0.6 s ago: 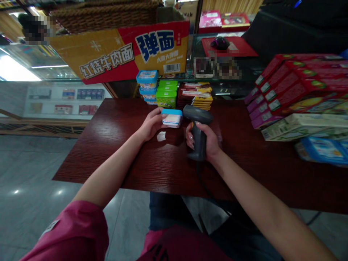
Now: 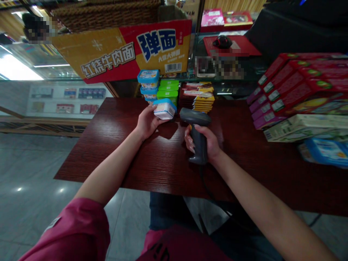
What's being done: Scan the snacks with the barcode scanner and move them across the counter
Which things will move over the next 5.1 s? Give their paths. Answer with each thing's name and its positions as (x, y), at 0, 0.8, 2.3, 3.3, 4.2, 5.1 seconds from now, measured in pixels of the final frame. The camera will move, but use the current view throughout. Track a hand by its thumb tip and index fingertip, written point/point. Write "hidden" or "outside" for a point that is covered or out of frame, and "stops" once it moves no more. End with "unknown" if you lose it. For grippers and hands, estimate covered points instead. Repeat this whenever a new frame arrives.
dark gray barcode scanner: (198, 133) (270, 158) outside (279, 168) (193, 133) (200, 136)
blue-lidded snack tub: (164, 109) (177, 123) outside outside stops
blue-lidded snack tub: (148, 78) (148, 78) (148, 78) (148, 78) (148, 80) (158, 119)
left hand: (155, 106)/(160, 103) (181, 126)/(183, 118) outside (139, 98)/(133, 95) (154, 87)/(143, 76) (152, 116)/(162, 111)
right hand: (193, 125)/(187, 133) (268, 147)/(251, 151) outside (281, 163)/(260, 163) (188, 124)/(181, 134) (195, 127)/(188, 136)

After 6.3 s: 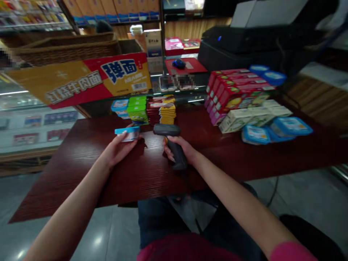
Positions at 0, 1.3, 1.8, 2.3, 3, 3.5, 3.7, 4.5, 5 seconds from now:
dark gray barcode scanner: (173, 144) (327, 160) (332, 161) (326, 160) (218, 154) (162, 138) (162, 139) (168, 141) (171, 149)
blue-lidded snack tub: (128, 134) (265, 129) stops
blue-lidded snack tub: (120, 107) (120, 107) (120, 107) (120, 107) (120, 107) (120, 107) (120, 108) (107, 120) (126, 136)
left hand: (128, 130)/(134, 126) (268, 136)/(267, 128) (260, 140)/(274, 127) (262, 136)/(268, 124) (154, 138)/(156, 133) (124, 112)/(111, 103) (127, 112)/(114, 101) (99, 119)/(111, 118) (126, 135)/(128, 131)
right hand: (167, 137)/(165, 145) (342, 152)/(316, 155) (347, 153)/(321, 157) (336, 152)/(314, 155) (213, 149)/(208, 154) (156, 134)/(155, 140) (156, 134)/(155, 141) (162, 134)/(159, 142) (164, 146)/(164, 152)

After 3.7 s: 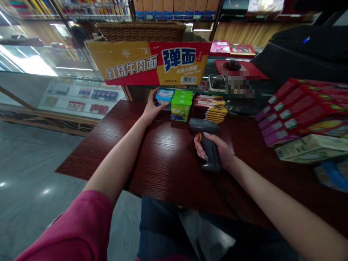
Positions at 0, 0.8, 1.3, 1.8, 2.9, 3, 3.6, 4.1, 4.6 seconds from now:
dark gray barcode scanner: (208, 141) (214, 146) (221, 158) (224, 155) (221, 155) (222, 156) (302, 191) outside outside
blue-lidded snack tub: (164, 96) (151, 105) (168, 127) (172, 135) (173, 133) (173, 133) (210, 150) (317, 195) outside
left hand: (170, 102)/(159, 89) (144, 102)/(153, 104) (167, 125)/(168, 122) (165, 117)/(177, 124) (171, 122)/(178, 125) (172, 124)/(178, 124) (199, 144)/(199, 133) (273, 190)/(275, 167) (305, 185)/(312, 174)
right hand: (204, 134)/(197, 141) (209, 136)/(203, 144) (215, 151)/(207, 157) (219, 147)/(210, 154) (215, 149)/(208, 158) (217, 149)/(208, 157) (298, 181)/(274, 181) outside/(335, 199) outside

